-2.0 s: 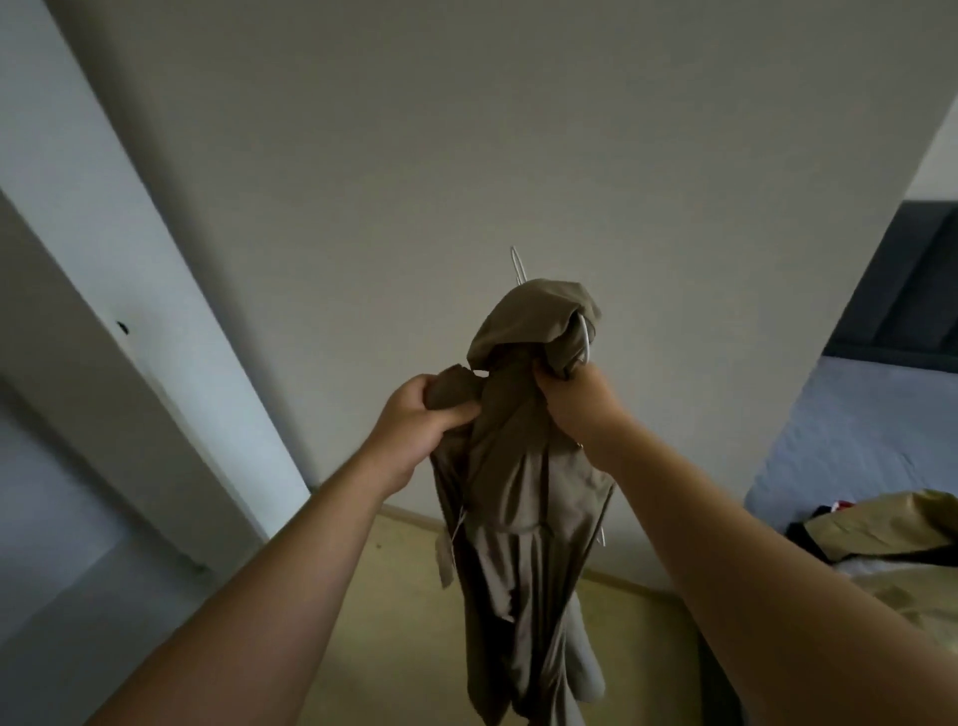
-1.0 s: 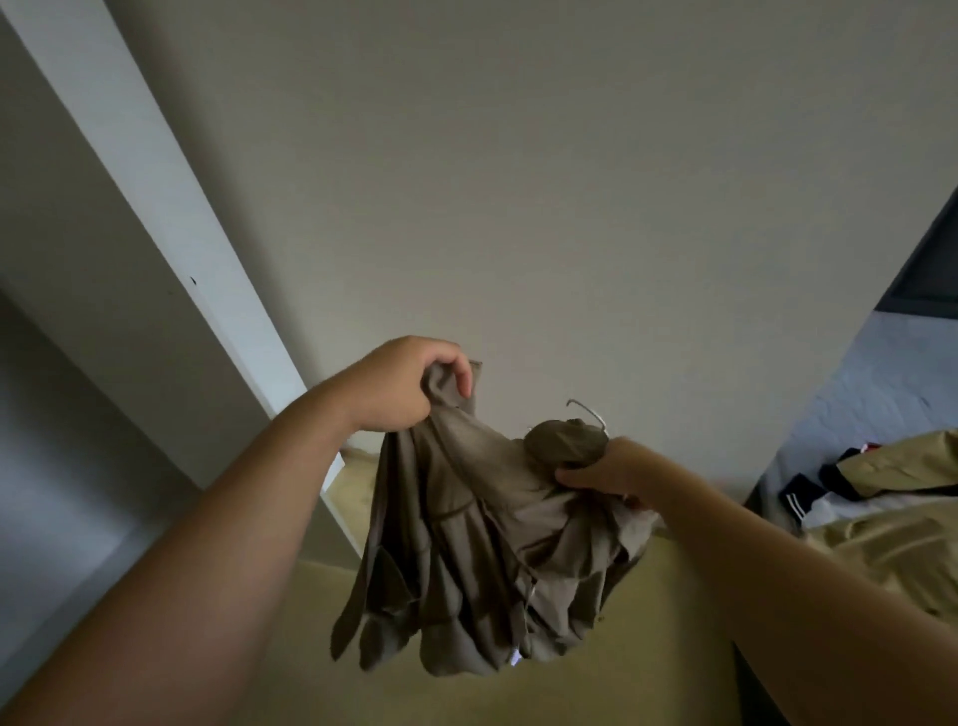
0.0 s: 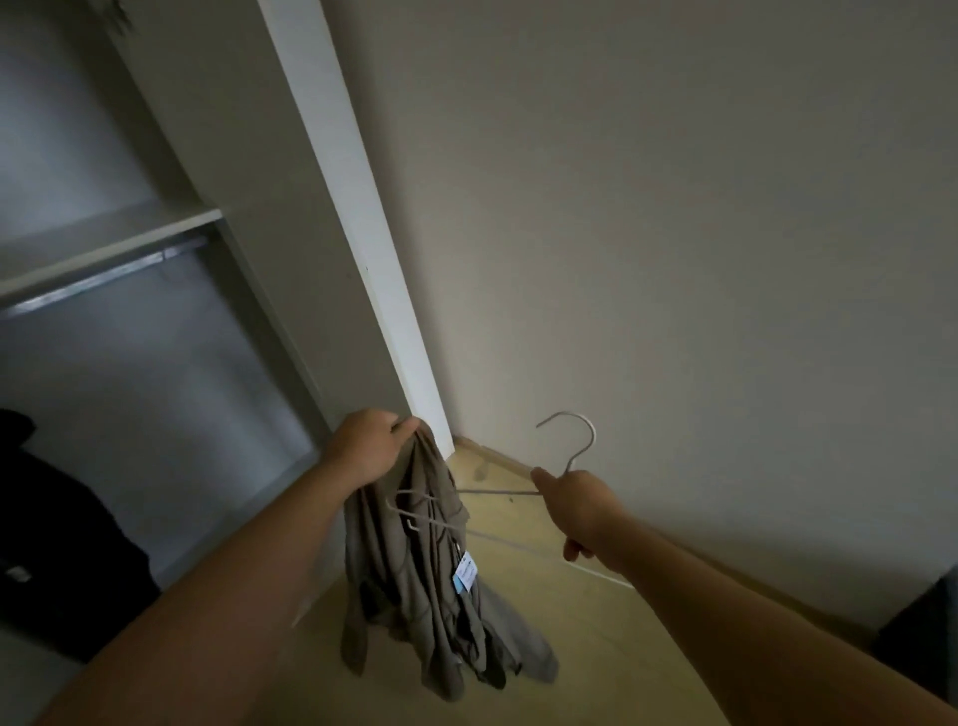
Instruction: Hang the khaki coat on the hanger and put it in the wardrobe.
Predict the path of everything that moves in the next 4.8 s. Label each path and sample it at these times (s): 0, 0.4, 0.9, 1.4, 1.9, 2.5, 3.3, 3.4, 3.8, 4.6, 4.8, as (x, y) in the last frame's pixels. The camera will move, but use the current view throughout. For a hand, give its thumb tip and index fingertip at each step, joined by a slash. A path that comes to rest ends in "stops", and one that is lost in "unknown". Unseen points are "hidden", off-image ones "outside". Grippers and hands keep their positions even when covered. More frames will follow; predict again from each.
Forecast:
khaki hooded coat: (422, 576) (409, 564) (423, 574) (495, 567) (488, 559) (443, 551) (514, 549) (511, 547) (491, 542) (485, 556) (502, 554)
white wire hanger: (542, 501) (489, 485) (482, 499) (507, 484) (510, 476) (488, 457) (489, 477) (482, 469) (477, 438) (479, 484) (467, 469)
left hand: (412, 417)/(386, 448) (406, 395)/(374, 435) (488, 418)/(461, 458) (509, 438)/(499, 407) (516, 417)/(475, 429) (498, 422)/(462, 429) (520, 458)/(510, 394) (507, 436)/(499, 409) (490, 390)/(498, 377) (501, 458)/(505, 439) (483, 429)/(486, 427)
right hand: (539, 468)/(551, 503) (488, 440)/(488, 486) (510, 405)/(461, 454) (546, 379)/(497, 443) (510, 406)/(518, 443) (509, 539)/(513, 512) (510, 415)/(494, 430) (524, 442)/(513, 439) (558, 486)/(573, 504) (531, 425)/(490, 393) (550, 443)/(524, 412)

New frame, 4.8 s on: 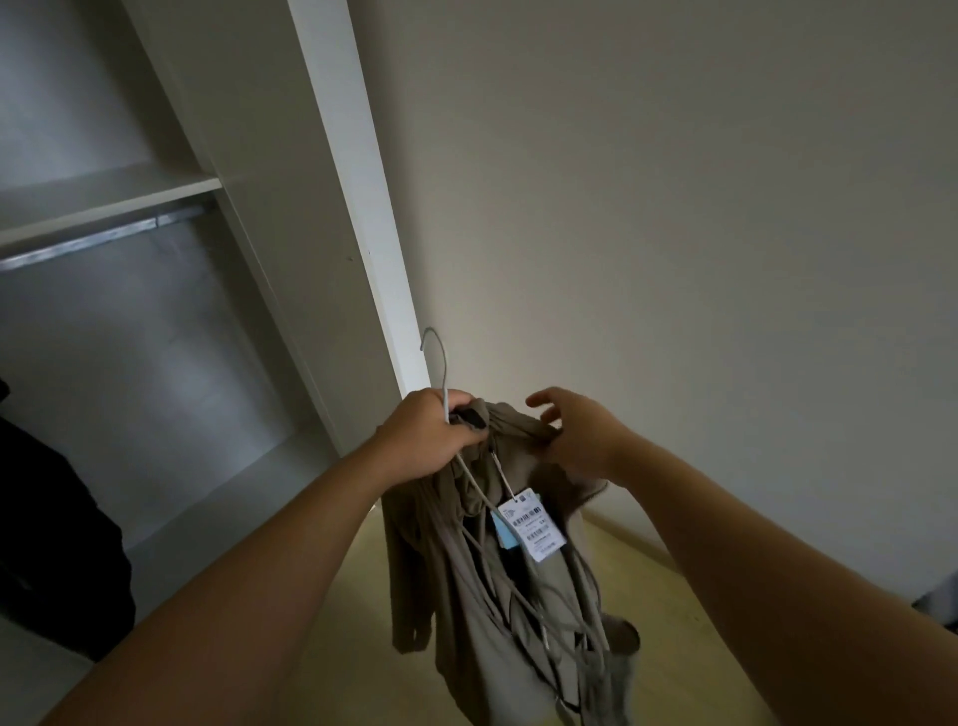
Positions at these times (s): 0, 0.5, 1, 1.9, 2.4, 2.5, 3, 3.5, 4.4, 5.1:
khaki hooded coat: (494, 561) (489, 521) (468, 511) (463, 529) (446, 507) (444, 493) (438, 503) (451, 502) (307, 487) (169, 439)
white wire hanger: (464, 472) (437, 448) (407, 430) (420, 448) (407, 423) (405, 411) (370, 364) (414, 349) (288, 347) (155, 368)
left hand: (483, 431)/(487, 429) (456, 416)/(459, 409) (426, 402)/(406, 392) (435, 424)/(433, 429) (415, 409)/(406, 415) (415, 404)/(407, 415) (411, 359)/(406, 366) (436, 359)/(429, 333) (241, 400)/(238, 399) (126, 378)/(117, 374)
right hand: (551, 449)/(525, 415) (546, 404)/(562, 412) (574, 358)/(581, 369) (526, 283)/(552, 326) (480, 255)/(501, 315) (461, 242)/(469, 306) (479, 432)/(458, 439) (500, 357)/(518, 373) (332, 378)/(342, 394) (191, 364)/(205, 385)

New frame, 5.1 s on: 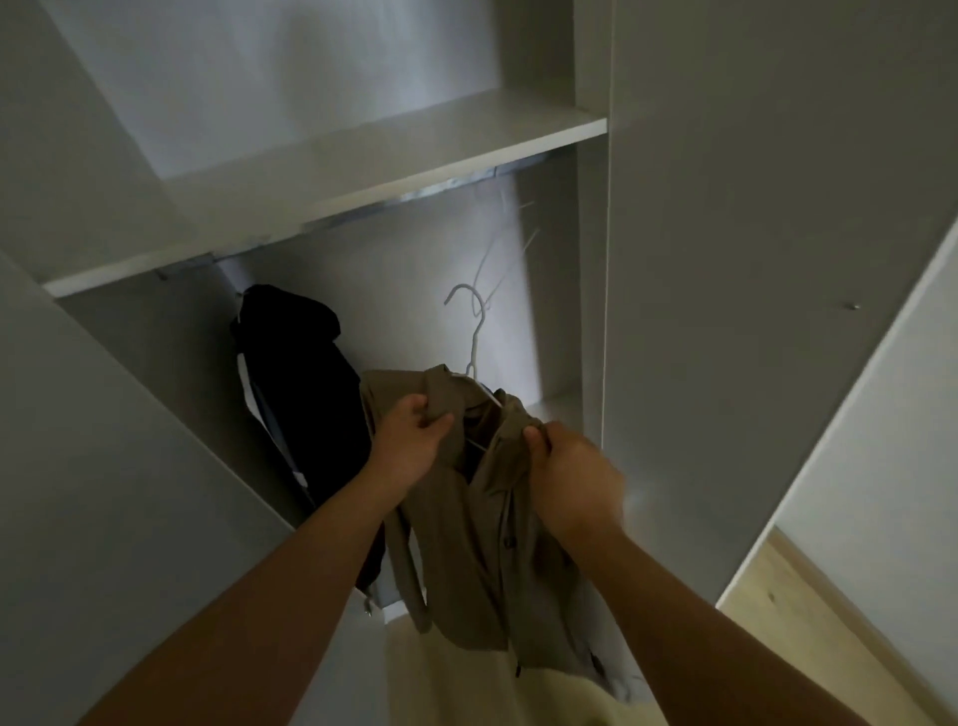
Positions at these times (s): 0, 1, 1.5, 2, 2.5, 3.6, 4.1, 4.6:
khaki hooded coat: (486, 524) (418, 327) (412, 291) (415, 297) (425, 316) (425, 325) (478, 345) (490, 382)
white wire hanger: (473, 382) (428, 263) (415, 232) (415, 240) (430, 259) (412, 250) hidden hidden
left hand: (452, 410)/(445, 406) (407, 300)/(402, 291) (401, 269)/(403, 260) (400, 273)/(404, 265) (394, 294)/(399, 288) (417, 399)/(421, 396) (446, 457)/(451, 454) (462, 438)/(461, 442)
right hand: (533, 423)/(536, 447) (442, 277)/(447, 298) (436, 262)/(437, 268) (443, 260)/(440, 267) (452, 276)/(465, 267) (454, 387)/(454, 386) (477, 461)/(479, 463) (488, 450)/(489, 450)

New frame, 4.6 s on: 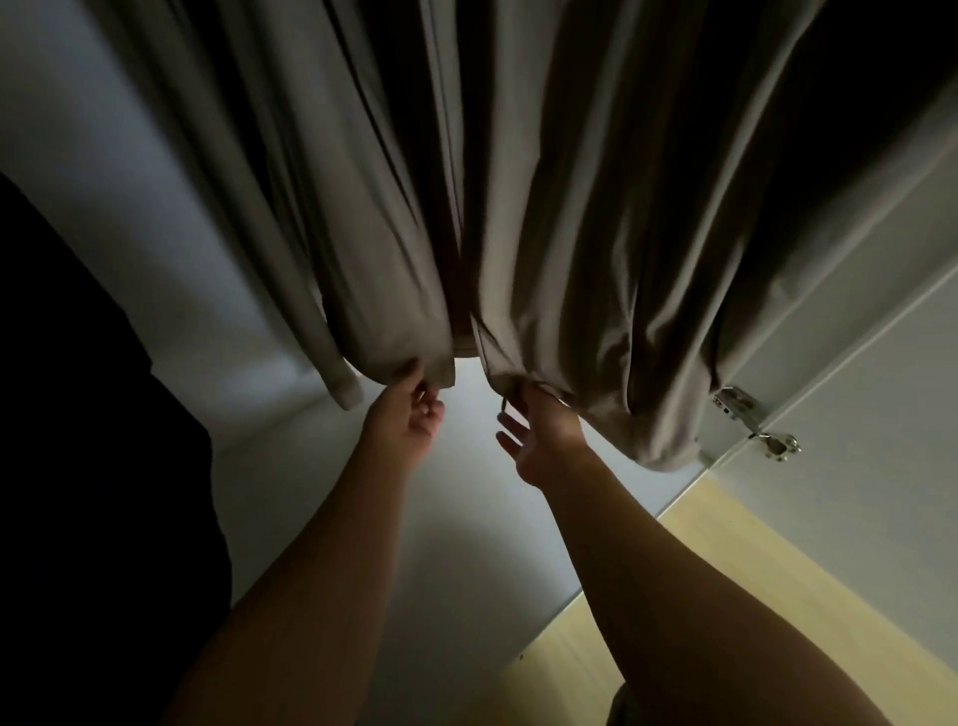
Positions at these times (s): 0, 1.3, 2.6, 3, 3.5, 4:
khaki hooded coat: (494, 195) (505, 266) (507, 280) (511, 274) (520, 275) (531, 283)
left hand: (427, 366)/(427, 376) (504, 396)/(496, 422) (507, 408)/(504, 426) (502, 420)/(495, 406) (504, 407)/(503, 405) (506, 404)/(505, 404)
right hand: (512, 385)/(512, 385) (510, 449)/(509, 458) (521, 433)/(528, 446) (534, 431)/(539, 441) (526, 426)/(524, 425) (523, 426)/(516, 419)

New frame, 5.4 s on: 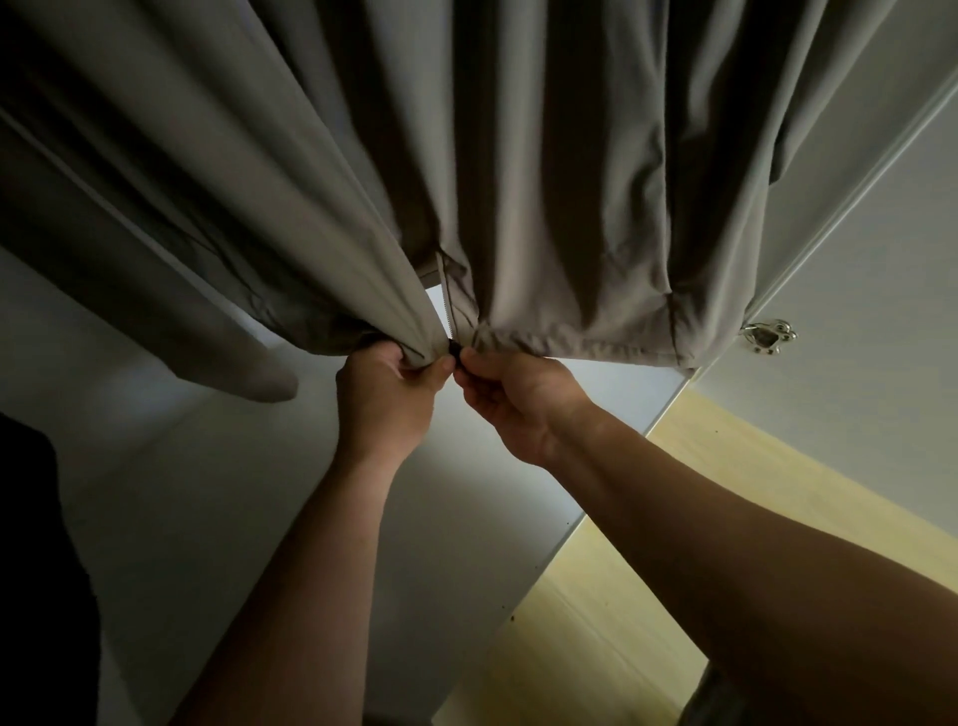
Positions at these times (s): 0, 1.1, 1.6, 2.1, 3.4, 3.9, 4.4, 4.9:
khaki hooded coat: (434, 172) (420, 166) (424, 171) (418, 176) (410, 192) (400, 200) (389, 202) (371, 197)
left hand: (448, 355)/(435, 364) (437, 338)/(439, 348) (440, 345)/(443, 353) (434, 356)/(426, 369) (427, 364)/(422, 380) (439, 346)/(437, 349) (403, 321)/(387, 384) (414, 311)/(405, 336)
right hand: (460, 364)/(456, 357) (456, 343)/(444, 364) (464, 342)/(453, 369) (460, 354)/(451, 378) (447, 346)/(453, 368) (438, 322)/(437, 365) (428, 288)/(440, 345) (417, 306)/(426, 367)

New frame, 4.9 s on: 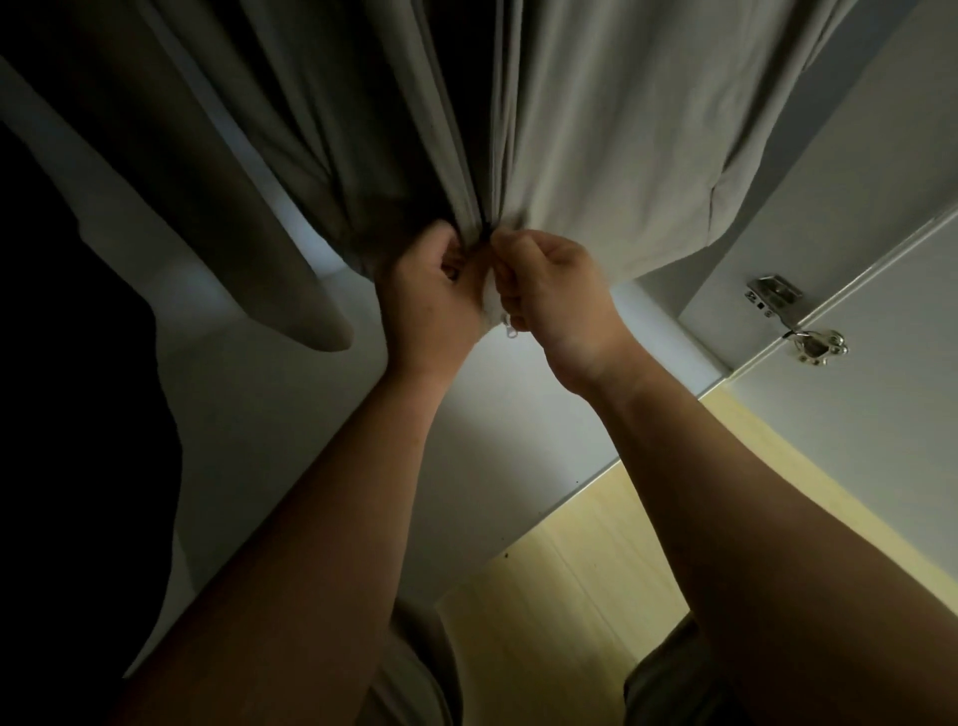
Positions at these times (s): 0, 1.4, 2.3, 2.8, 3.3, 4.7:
khaki hooded coat: (479, 127) outside hidden hidden hidden hidden
left hand: (490, 244)/(478, 265) (442, 137)/(419, 170) outside outside unknown
right hand: (496, 237)/(497, 290) (440, 40)/(403, 107) unknown

